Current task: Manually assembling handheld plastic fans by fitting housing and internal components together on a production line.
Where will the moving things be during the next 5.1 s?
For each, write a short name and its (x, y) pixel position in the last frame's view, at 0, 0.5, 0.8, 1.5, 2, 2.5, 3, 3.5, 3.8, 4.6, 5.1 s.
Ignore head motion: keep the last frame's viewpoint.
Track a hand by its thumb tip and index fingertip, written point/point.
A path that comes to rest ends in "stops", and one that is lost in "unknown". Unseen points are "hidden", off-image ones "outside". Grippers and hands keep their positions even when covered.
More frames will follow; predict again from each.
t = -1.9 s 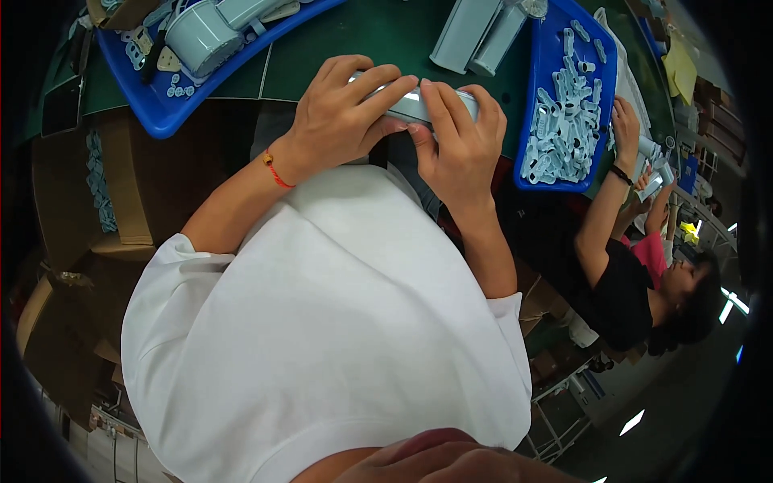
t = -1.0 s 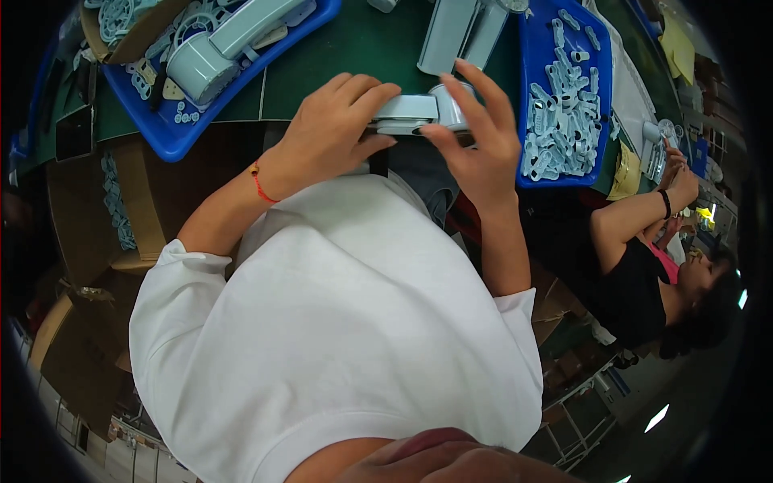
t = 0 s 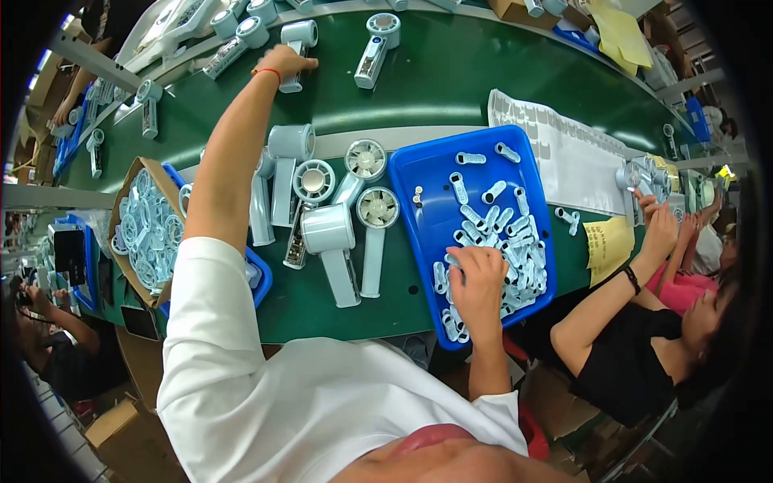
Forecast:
light blue handheld fan: (296, 51) (154, 168) (310, 335) (318, 304) (339, 302) (341, 305) (340, 304) (337, 303) (340, 305) (395, 331) (403, 350)
small light blue oval button plate: hidden (428, 271) (378, 317) (360, 327) (353, 323) (354, 323) (352, 319) (350, 319) (348, 320) hidden hidden
light blue fan with open handle: hidden hidden hidden hidden hidden hidden hidden hidden hidden (394, 34) (343, 91)
left hand: (316, 58)/(286, 48) (166, 199)/(192, 144) (327, 359)/(322, 320) (339, 341)/(322, 282) (361, 345)/(322, 282) (361, 342)/(326, 284) (358, 338)/(331, 287) (358, 338)/(325, 285) (351, 336)/(330, 291) (370, 93)/(376, 72) (394, 33)/(378, 31)
right hand: (453, 268)/(452, 251) (420, 281)/(427, 253) (380, 320)/(378, 308) (358, 339)/(359, 318) (352, 322)/(359, 311) (352, 322)/(361, 310) (348, 315)/(361, 310) (350, 318)/(362, 312) (345, 319)/(360, 317) (392, 311)/(378, 301) (376, 334)/(391, 319)

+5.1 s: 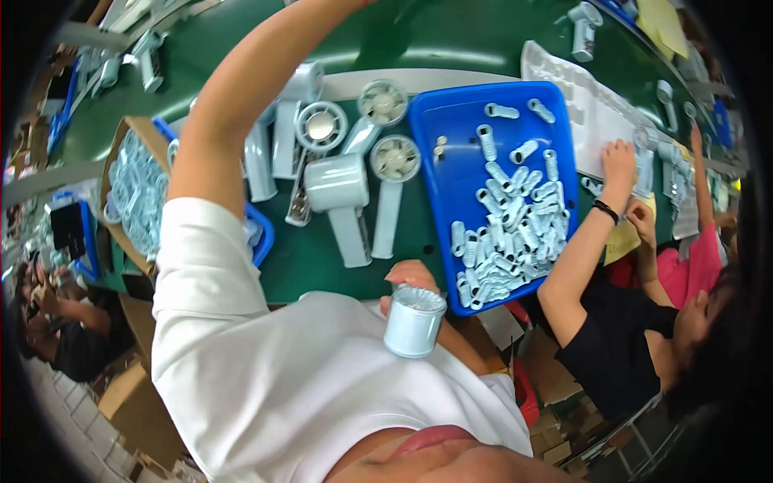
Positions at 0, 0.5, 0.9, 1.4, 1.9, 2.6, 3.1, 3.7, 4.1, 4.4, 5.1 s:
light blue handheld fan: (413, 319) (414, 299) (409, 288) (426, 303) (357, 274) (369, 272) (366, 274) (366, 274) (356, 280) (350, 269) (405, 311)
light blue fan with open handle: (347, 26) (296, 98) (284, 139) stops
light blue fan with open handle: outside outside outside (185, 110) (243, 208) stops
left hand: outside (292, 154)/(260, 140) outside (221, 146)/(221, 120) (255, 229)/(241, 206) (371, 284)/(376, 270) (371, 287)/(376, 271) (370, 284)/(376, 271) (373, 339)/(341, 274) (375, 335)/(356, 267) (356, 302)/(348, 276)
right hand: (385, 295)/(401, 280) (386, 284)/(399, 268) (381, 282)/(390, 267) (388, 287)/(401, 280) (376, 295)/(367, 260) (388, 286)/(393, 263) (385, 289)/(393, 263) (387, 287)/(391, 265) (372, 320)/(376, 277) (372, 316)/(366, 296) (362, 310)/(373, 276)

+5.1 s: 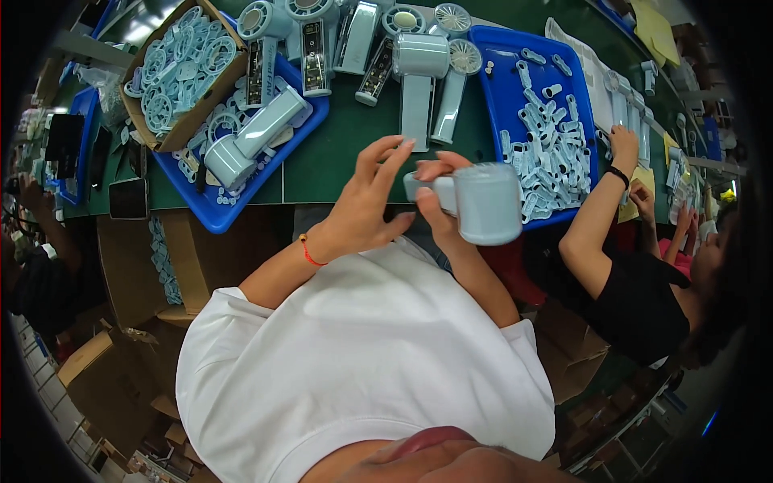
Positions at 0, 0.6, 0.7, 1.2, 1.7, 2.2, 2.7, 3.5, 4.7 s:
light blue handheld fan: (469, 199) (373, 181) (377, 171) (384, 171) (382, 172) (390, 175) (394, 148) (369, 138) (408, 166)
light blue fan with open handle: hidden hidden hidden hidden hidden hidden hidden outside (378, 30)
left hand: (402, 207)/(413, 150) (414, 238)/(426, 226) (401, 209)/(409, 181) (398, 192)/(403, 168) (396, 192)/(400, 168) (391, 211)/(384, 182) (404, 197)/(417, 178) (368, 181)/(351, 131) (382, 201)/(379, 151)
right hand: (420, 199)/(436, 159) (398, 190)/(394, 153) (409, 195)/(408, 157) (411, 193)/(422, 163) (411, 193)/(421, 166) (413, 205)/(432, 169) (407, 206)/(437, 158) outside (444, 24)/(395, 2)

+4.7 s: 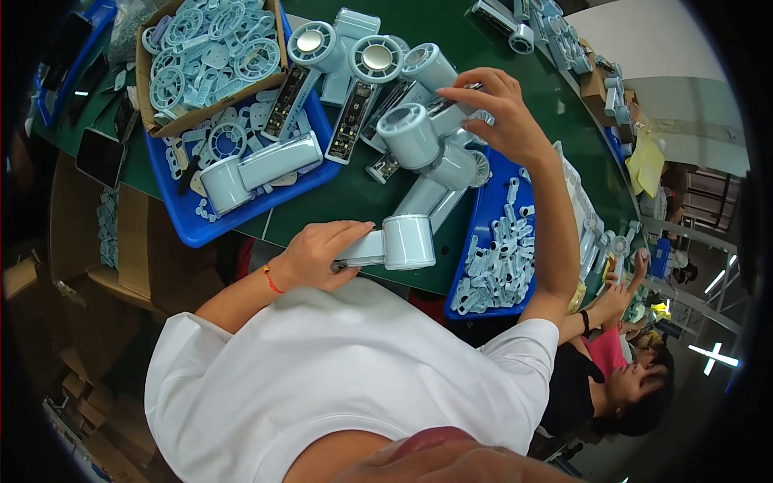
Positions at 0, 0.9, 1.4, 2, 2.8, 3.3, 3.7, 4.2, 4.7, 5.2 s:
light blue handheld fan: (386, 245) (386, 238) (379, 239) (411, 232) (396, 229) (384, 227) (415, 309) (394, 254) (368, 237) (388, 237)
small light blue oval button plate: hidden hidden (361, 262) (399, 258) (386, 257) (375, 254) hidden hidden hidden (383, 260)
light blue fan with open handle: (425, 128) (413, 155) stops
light blue fan with open handle: (504, 27) (495, 20) (312, 74) (301, 109) stops
left hand: (352, 264)/(369, 225) (353, 267)/(366, 218) (354, 281)/(364, 222) (382, 281)/(390, 216) (374, 282)/(382, 221) (368, 282)/(377, 218) (353, 266)/(363, 234) (359, 267)/(366, 248) (353, 272)/(366, 242) (372, 302)/(376, 231)
right hand: (473, 128)/(447, 92) (506, 38)/(500, 6) (316, 104)/(285, 107) (388, 272)/(412, 231) (383, 270)/(391, 231) (380, 275)/(387, 237) (387, 285)/(402, 264) (360, 256)/(379, 234) (355, 285)/(399, 236) (369, 288)/(397, 232)

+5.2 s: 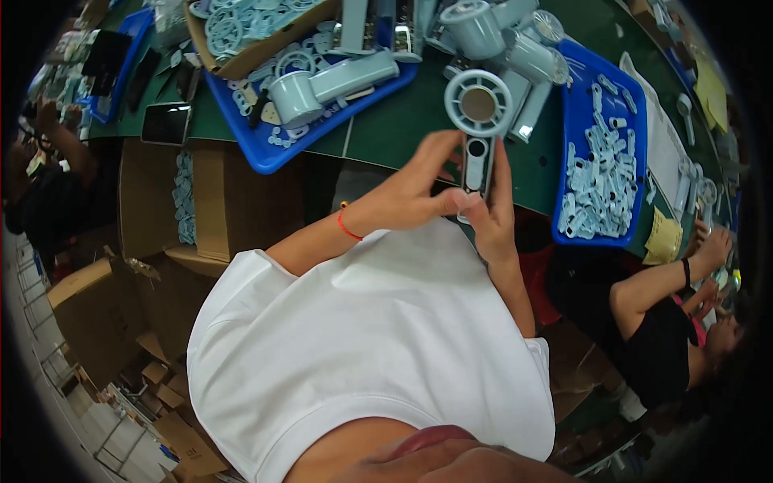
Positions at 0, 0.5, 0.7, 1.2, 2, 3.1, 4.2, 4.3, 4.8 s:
light blue handheld fan: (477, 135) (488, 145) (486, 147) (489, 148) (457, 135) (469, 138) (504, 147) (498, 146) (498, 144)
small light blue oval button plate: (476, 163) (475, 172) (473, 173) (475, 174) (444, 164) (456, 164) (480, 170) (482, 176) (489, 176)
left hand: (469, 208)/(463, 135) (453, 202)/(468, 127) (451, 203)/(465, 130) (451, 197)/(467, 124) (444, 182)/(438, 122) (454, 186)/(449, 128) (474, 178)/(492, 160) (465, 170)/(485, 156) (485, 175)/(464, 152)
right hand: (464, 195)/(487, 137) (465, 184)/(472, 146) (465, 185)/(471, 146) (467, 187)/(476, 144) (542, 126)/(532, 121) outside (519, 175)/(508, 132) (519, 171)/(497, 134) (508, 175)/(506, 133)

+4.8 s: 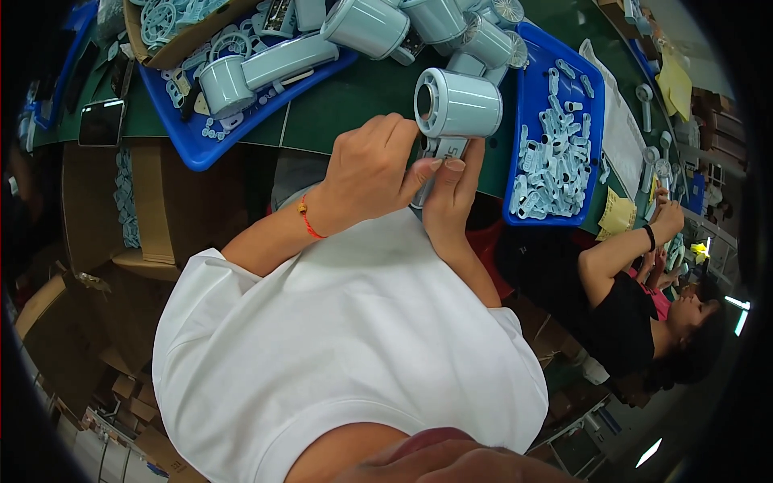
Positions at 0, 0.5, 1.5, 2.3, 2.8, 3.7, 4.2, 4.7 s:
light blue handheld fan: (451, 128) (455, 134) (451, 139) (441, 132) (441, 135) (403, 125) (415, 119) (416, 110)
light blue handheld fan: hidden hidden hidden hidden outside (578, 7) outside outside
left hand: (436, 160)/(414, 137) (446, 189)/(422, 127) (417, 180)/(423, 106) (415, 187)/(422, 110) (410, 180)/(416, 109) (389, 170)/(384, 114) (394, 165)/(391, 105) (395, 157)/(398, 94)
right hand: (462, 161)/(460, 116) (476, 151)/(435, 128) (441, 154)/(449, 123) (430, 172)/(423, 141) (439, 165)/(430, 149) (569, 15)/(583, 17) outside outside

